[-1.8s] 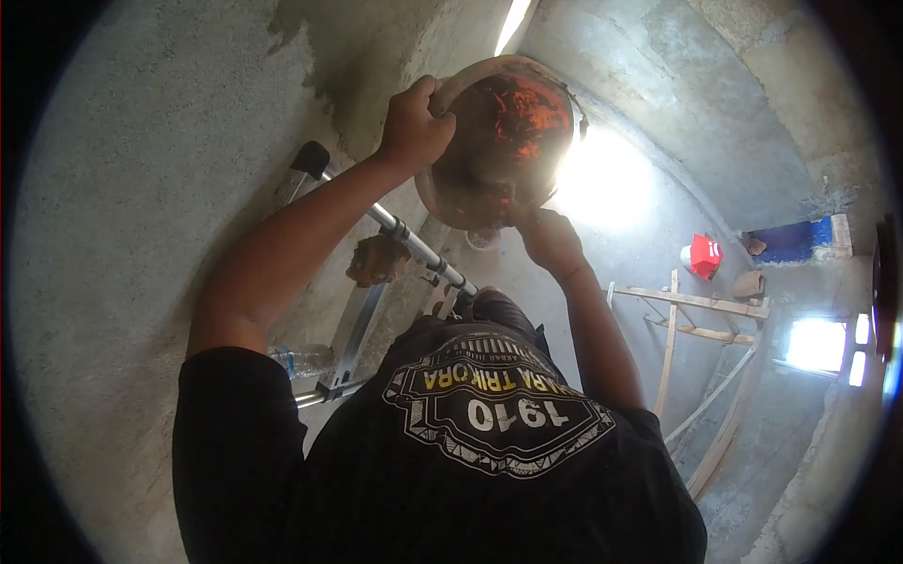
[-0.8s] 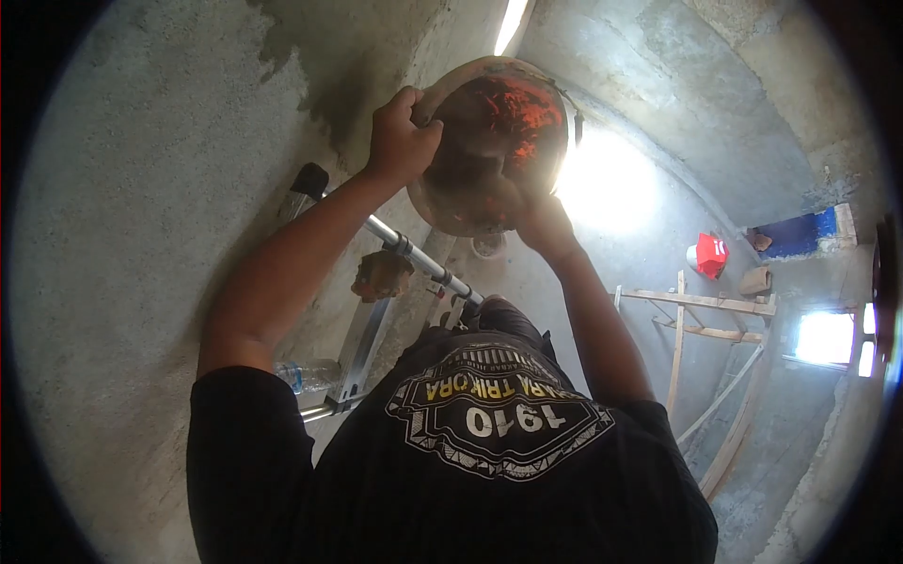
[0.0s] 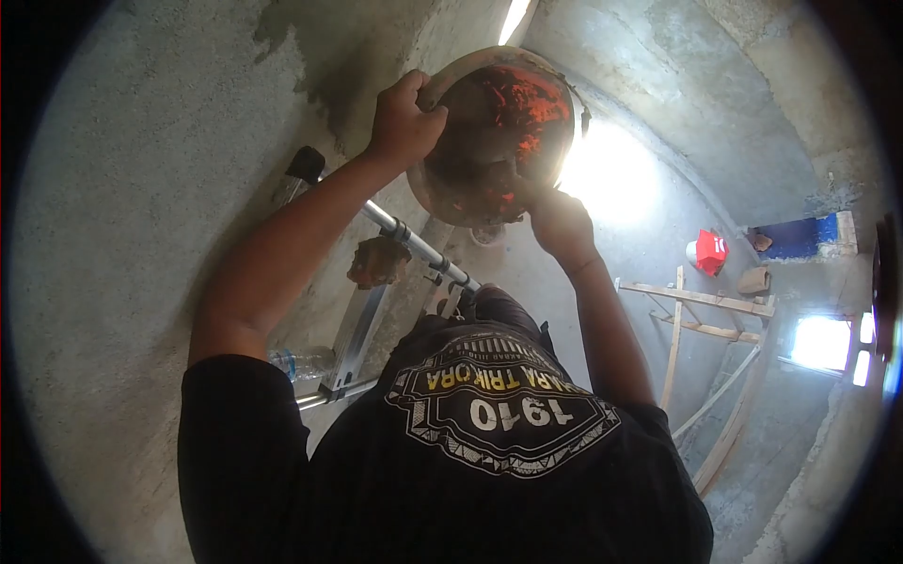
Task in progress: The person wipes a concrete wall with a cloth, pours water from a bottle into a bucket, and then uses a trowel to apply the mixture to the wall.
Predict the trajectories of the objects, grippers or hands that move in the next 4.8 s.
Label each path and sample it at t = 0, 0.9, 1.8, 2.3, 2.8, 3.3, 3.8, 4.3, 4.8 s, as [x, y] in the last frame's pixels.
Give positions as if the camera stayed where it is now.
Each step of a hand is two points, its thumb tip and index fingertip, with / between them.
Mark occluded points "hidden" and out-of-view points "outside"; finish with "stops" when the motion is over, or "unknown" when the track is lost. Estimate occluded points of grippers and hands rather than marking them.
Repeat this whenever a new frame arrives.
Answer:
cement-coated orange bucket: [494, 135] [485, 154] [478, 138] [474, 137] [471, 140] [475, 144] [470, 147] [476, 147] [477, 153]
cement trowel: [502, 166] [474, 184] [552, 124] outside outside outside outside outside outside
left hand: [446, 106]/[432, 89] [455, 123]/[444, 105] [431, 109]/[412, 101] [429, 111]/[414, 105] [435, 114]/[416, 99] [438, 115]/[420, 103] [441, 117]/[422, 103] [443, 120]/[422, 105] [444, 124]/[426, 110]
right hand: [528, 196]/[529, 191] [508, 212]/[503, 195] [567, 195]/[552, 194] [531, 55]/[521, 52] [477, 6]/[474, 16] outside outside/[461, 1] outside outside

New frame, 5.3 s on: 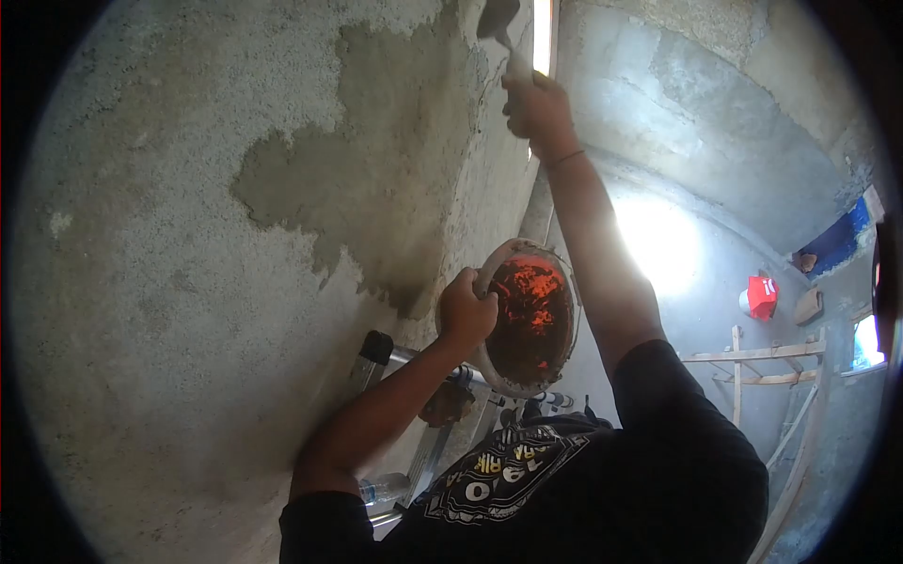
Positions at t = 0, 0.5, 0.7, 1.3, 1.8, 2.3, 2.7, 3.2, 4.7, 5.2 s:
cement trowel: [502, 35] [478, 66] [511, 87] [503, 87] [496, 106] [480, 116] [481, 112] [481, 106] [499, 120] [505, 105]
right hand: [502, 79]/[503, 81] [481, 107]/[488, 106] [501, 125]/[505, 123] [494, 129]/[509, 118] [488, 142]/[500, 130] [481, 161]/[494, 144] [479, 159]/[496, 135] [482, 152]/[493, 135] [494, 165]/[502, 147] [501, 134]/[499, 133]

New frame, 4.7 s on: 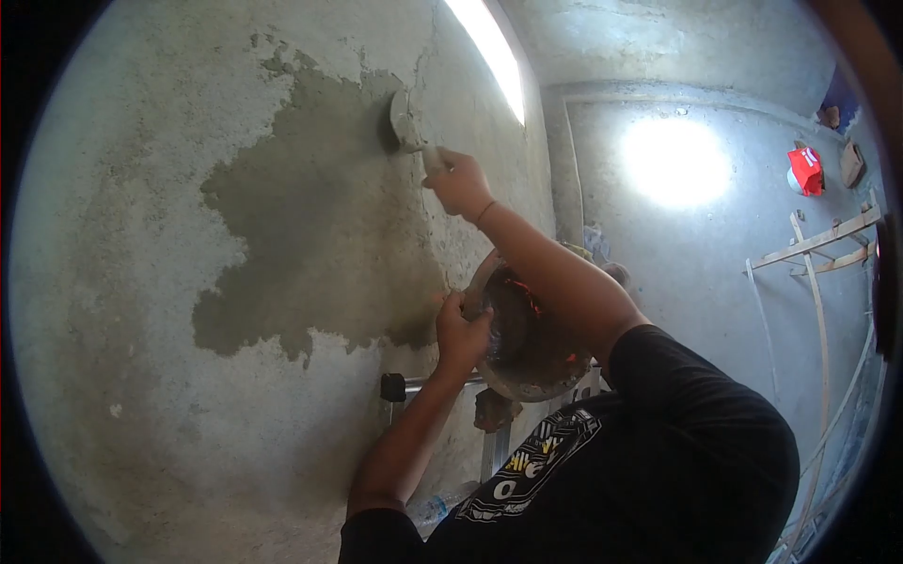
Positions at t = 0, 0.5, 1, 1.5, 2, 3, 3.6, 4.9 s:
cement trowel: [413, 135] [418, 114] [416, 99] [412, 103] [369, 83] [395, 116] [401, 117] [409, 108]
right hand: [428, 181]/[434, 156] [427, 145]/[429, 142] [434, 131]/[431, 130] [422, 134]/[418, 137] [392, 116]/[389, 119] [400, 144]/[403, 137] [410, 148]/[410, 139] [412, 148]/[408, 128]

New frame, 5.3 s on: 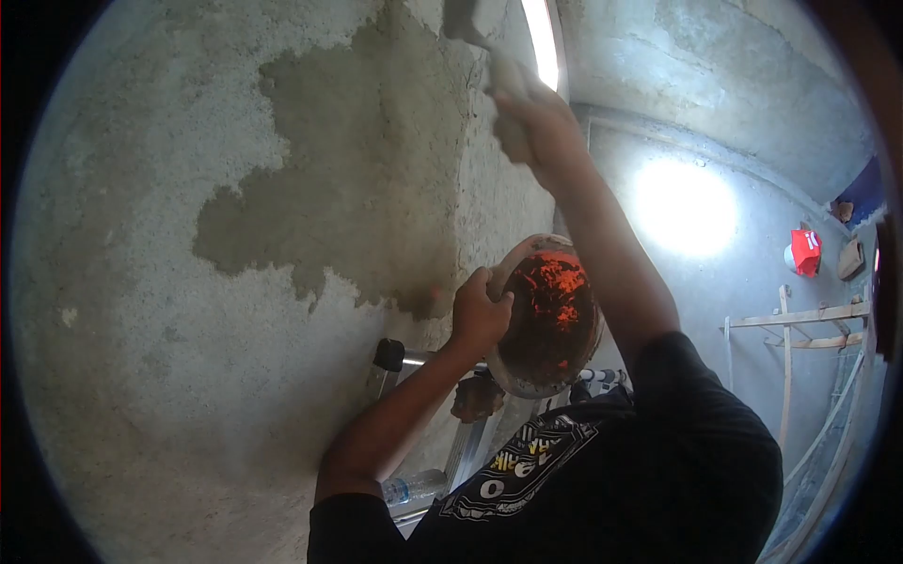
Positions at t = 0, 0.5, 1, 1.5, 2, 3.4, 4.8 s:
cement-coated orange bucket: [543, 316] [541, 298] [544, 306] [545, 302] [541, 306] [542, 311] [537, 286]
cement trowel: [477, 32] [626, 300] [569, 278] [570, 297] [566, 324] hidden [578, 290]
left hand: [508, 294]/[494, 285] [498, 289]/[482, 274] [492, 292]/[487, 275] [490, 287]/[488, 270] [487, 288]/[481, 271] [497, 289]/[495, 271] [480, 276]/[467, 263]
right hand: [497, 100]/[497, 66] [667, 335]/[667, 300] [598, 280]/[578, 266] [609, 306]/[598, 299] [588, 335]/[578, 320] [595, 327]/[578, 317] [635, 330]/[617, 323]

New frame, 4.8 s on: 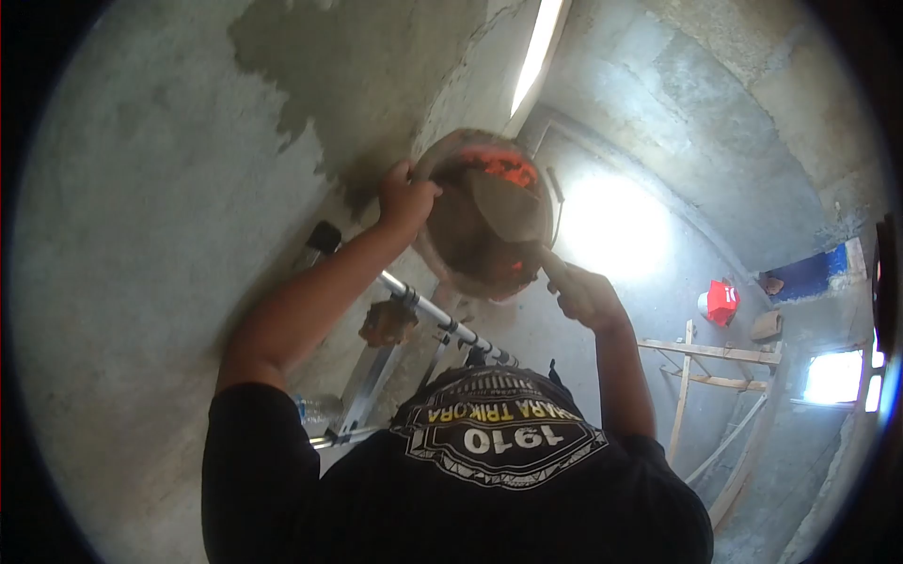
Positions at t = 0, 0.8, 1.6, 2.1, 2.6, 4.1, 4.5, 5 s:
cement-coated orange bucket: [483, 213] [474, 216] [471, 219] [474, 225] [474, 224] [478, 230] stops
cement trowel: [519, 226] [528, 34] outside [484, 1] outside outside [477, 13] [475, 16]
left hand: [433, 188]/[424, 175] [436, 203]/[426, 185] [440, 202]/[430, 186] [439, 209]/[433, 192] [440, 209]/[435, 192] [443, 211]/[438, 195] stops
right hand: [566, 272]/[548, 266] [539, 81]/[521, 83] outside [490, 23]/[478, 30] [514, 12]/[500, 16] outside [437, 46]/[445, 32] [475, 34]/[468, 41]

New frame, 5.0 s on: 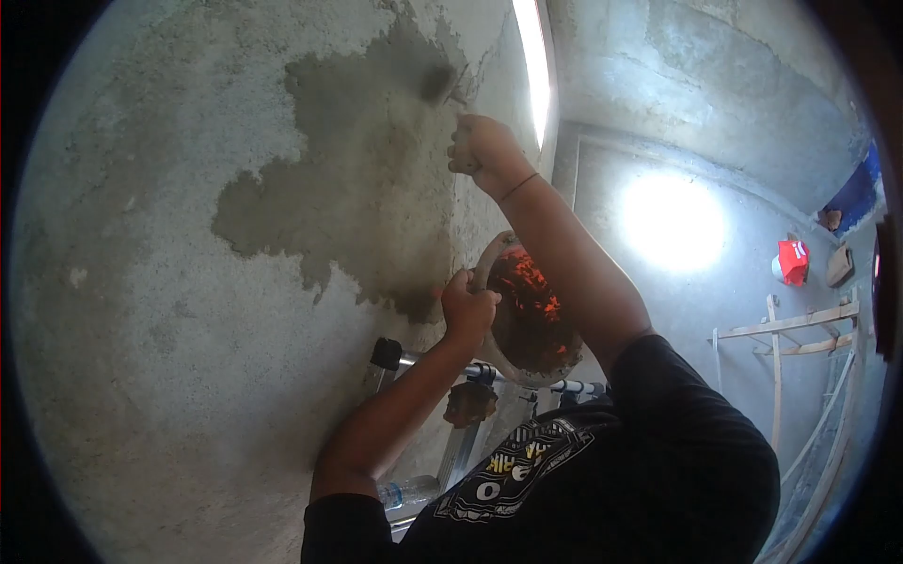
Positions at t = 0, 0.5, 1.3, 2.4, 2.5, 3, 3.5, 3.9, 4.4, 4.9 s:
cement trowel: [450, 90] [469, 67] [566, 185] hidden hidden [543, 337] [586, 295] [556, 157] [455, 61] outside
left hand: [495, 297]/[486, 280] [493, 294]/[483, 281] [495, 294]/[483, 281] [493, 300]/[490, 290] [493, 300]/[489, 292] [499, 307]/[497, 298] [482, 296]/[477, 279] stops
right hand: [458, 111]/[455, 119] [466, 91]/[465, 97] [603, 260]/[597, 225] [570, 336]/[562, 320] [560, 333]/[555, 324] [550, 340]/[553, 344] [643, 325]/[615, 334] [617, 217]/[576, 218] [477, 87]/[468, 101] [442, 24]/[436, 32]

